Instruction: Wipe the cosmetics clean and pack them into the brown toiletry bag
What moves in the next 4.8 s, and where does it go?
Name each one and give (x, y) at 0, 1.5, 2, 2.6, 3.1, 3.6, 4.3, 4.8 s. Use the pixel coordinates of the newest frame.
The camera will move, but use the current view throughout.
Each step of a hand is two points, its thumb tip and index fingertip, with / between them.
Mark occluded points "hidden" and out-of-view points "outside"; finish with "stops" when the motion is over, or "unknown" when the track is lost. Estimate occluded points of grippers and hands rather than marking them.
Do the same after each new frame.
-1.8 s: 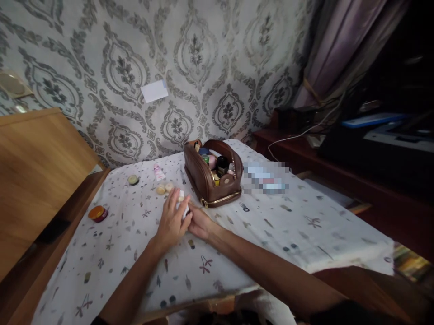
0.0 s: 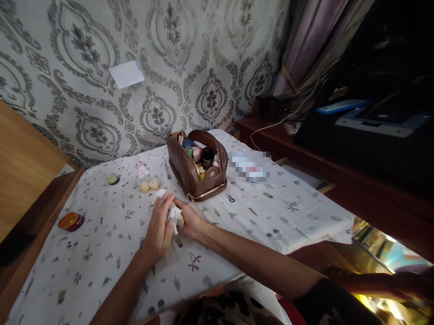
cream tube with white cap: (170, 208) (171, 215) (172, 203) (164, 218) (169, 208) (173, 208) (166, 215) (166, 207)
white wipe: (175, 216) (155, 200) (176, 221) (147, 204) (156, 210) (170, 219) (150, 208) (155, 215)
left hand: (170, 217)/(173, 196) (158, 208)/(160, 194) (175, 222)/(180, 216) (147, 203)/(149, 199) (160, 208)/(164, 204) (171, 214)/(172, 207) (150, 201)/(151, 199) (156, 206)/(158, 202)
right hand: (167, 194)/(162, 202) (165, 200)/(163, 200) (171, 192)/(165, 195) (161, 200)/(160, 208) (167, 196)/(167, 198) (167, 193)/(165, 202) (163, 200)/(163, 202) (169, 191)/(169, 191)

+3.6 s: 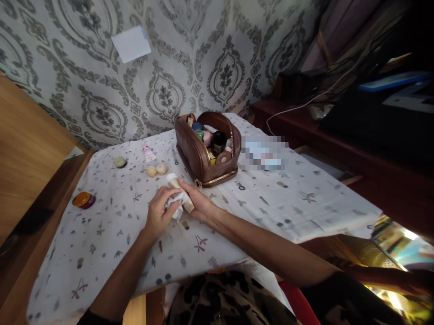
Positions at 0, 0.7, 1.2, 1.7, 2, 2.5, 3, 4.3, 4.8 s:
cream tube with white cap: (181, 193) (174, 199) (174, 191) (168, 191) (170, 190) (159, 190) (153, 194) (165, 172) (161, 174)
white wipe: (178, 203) (158, 192) (163, 198) (160, 195) (159, 197) (143, 191) (130, 185) (170, 192) (156, 190)
left hand: (179, 199)/(180, 192) (158, 185)/(158, 184) (164, 190)/(166, 186) (172, 196)/(168, 183) (169, 196)/(168, 186) (144, 183)/(144, 178) (134, 181)/(134, 176) (172, 196)/(175, 184) (159, 186)/(153, 181)
right hand: (175, 178)/(173, 187) (172, 185)/(170, 187) (177, 176)/(177, 176) (177, 177)/(182, 179) (176, 179)/(178, 173) (172, 182)/(175, 185) (169, 195)/(172, 194) (172, 186)/(174, 181) (171, 187)/(169, 183)

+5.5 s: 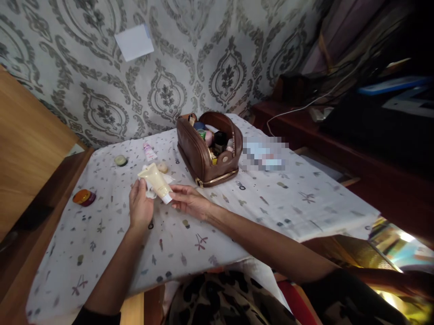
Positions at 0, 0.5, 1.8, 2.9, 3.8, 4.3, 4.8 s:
cream tube with white cap: (156, 182) (163, 177) (175, 173) (161, 191) (159, 198) (168, 180) (172, 177)
white wipe: (148, 188) (163, 195) (163, 188) (155, 195) (152, 188) (164, 196) (168, 196)
left hand: (143, 178)/(149, 177) (160, 182)/(165, 180) (169, 188)/(168, 181) (157, 182)/(145, 169) (136, 178)/(143, 178) (158, 187)/(164, 180) (173, 188)/(170, 185)
right hand: (168, 195)/(165, 191) (167, 195)/(175, 183) (171, 187)/(178, 182) (163, 206)/(164, 196) (160, 215)/(162, 195) (170, 199)/(173, 177) (174, 194)/(177, 175)

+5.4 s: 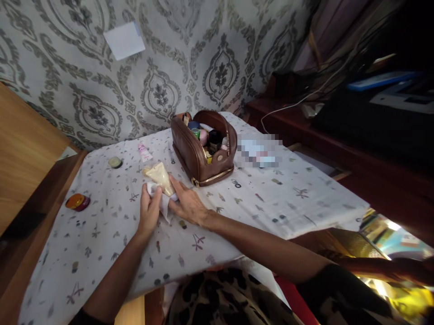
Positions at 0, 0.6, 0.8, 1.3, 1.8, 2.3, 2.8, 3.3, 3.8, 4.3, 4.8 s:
cream tube with white cap: (161, 180) (159, 182) (158, 189) (156, 187) (168, 194) (170, 188) (158, 188) (152, 194) (153, 191) (159, 178) (206, 150)
white wipe: (160, 199) (156, 198) (149, 198) (147, 192) (162, 200) (160, 193) (140, 192) (134, 183) (144, 185) (159, 197) (194, 175)
left hand: (158, 186)/(158, 185) (158, 185)/(151, 186) (148, 182)/(145, 188) (164, 187)/(153, 180) (175, 205)/(171, 180) (172, 199)/(164, 179) (144, 181)/(144, 184) (129, 178)/(138, 175) (138, 179)/(142, 174) (155, 181)/(156, 181) (188, 177)/(200, 166)
right hand: (169, 199)/(168, 176) (165, 205)/(163, 178) (162, 210)/(161, 183) (167, 203)/(160, 181) (171, 185)/(169, 186) (175, 177)/(178, 186) (169, 185)/(174, 187) (162, 208)/(169, 206) (165, 206)/(168, 205) (170, 193)/(171, 197) (235, 150)/(233, 166)

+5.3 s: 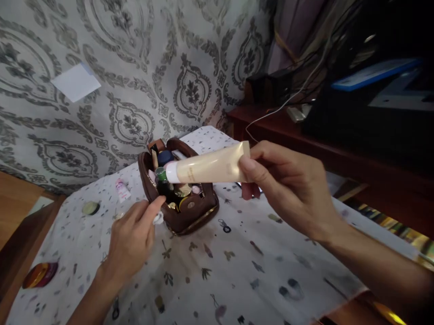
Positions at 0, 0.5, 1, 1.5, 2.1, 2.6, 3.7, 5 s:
cream tube with white cap: (207, 167) (178, 175) (164, 184) (163, 181) stops
white wipe: (157, 218) (157, 219) (158, 219) (157, 221) (130, 240) (109, 221) hidden (133, 250)
red jar with gold lid: (40, 275) (40, 275) (40, 275) (40, 275) (40, 275) (40, 275) hidden (150, 248)
left hand: (143, 219)/(164, 198) (146, 221)/(167, 194) (147, 220)/(167, 194) (150, 220)/(164, 194) (122, 247)/(133, 240) (117, 224)/(111, 208) unknown
right hand: (240, 160)/(243, 183) (175, 159)/(194, 171) (157, 174)/(167, 180) (160, 178)/(160, 175) (168, 285)/(172, 293) (136, 273)/(132, 284) (143, 269)/(139, 273) (131, 285)/(143, 244)

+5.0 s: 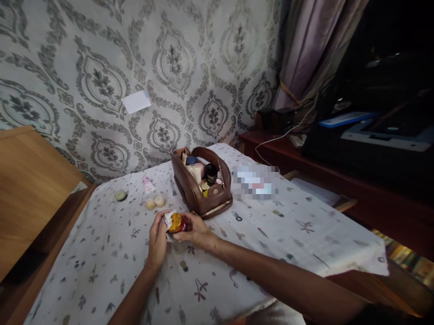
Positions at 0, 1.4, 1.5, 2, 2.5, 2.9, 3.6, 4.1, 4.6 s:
white wipe: (168, 221) (163, 231) (164, 231) (161, 235) (162, 228) (163, 223) (170, 230) (164, 228) (159, 217)
red jar with gold lid: (180, 223) (173, 235) (177, 235) (175, 240) (177, 227) (179, 231) (178, 233) (174, 236) (169, 237)
left hand: (165, 218)/(171, 213) (175, 225)/(172, 228) (175, 225)/(171, 227) (161, 215)/(167, 215) unknown
right hand: (172, 238)/(174, 219) (170, 250)/(173, 233) (170, 253)/(173, 233) (170, 258)/(172, 232) (173, 241)/(174, 222) (173, 234)/(176, 222) (177, 232)/(172, 225) (175, 232)/(173, 221) (175, 233)/(172, 221)

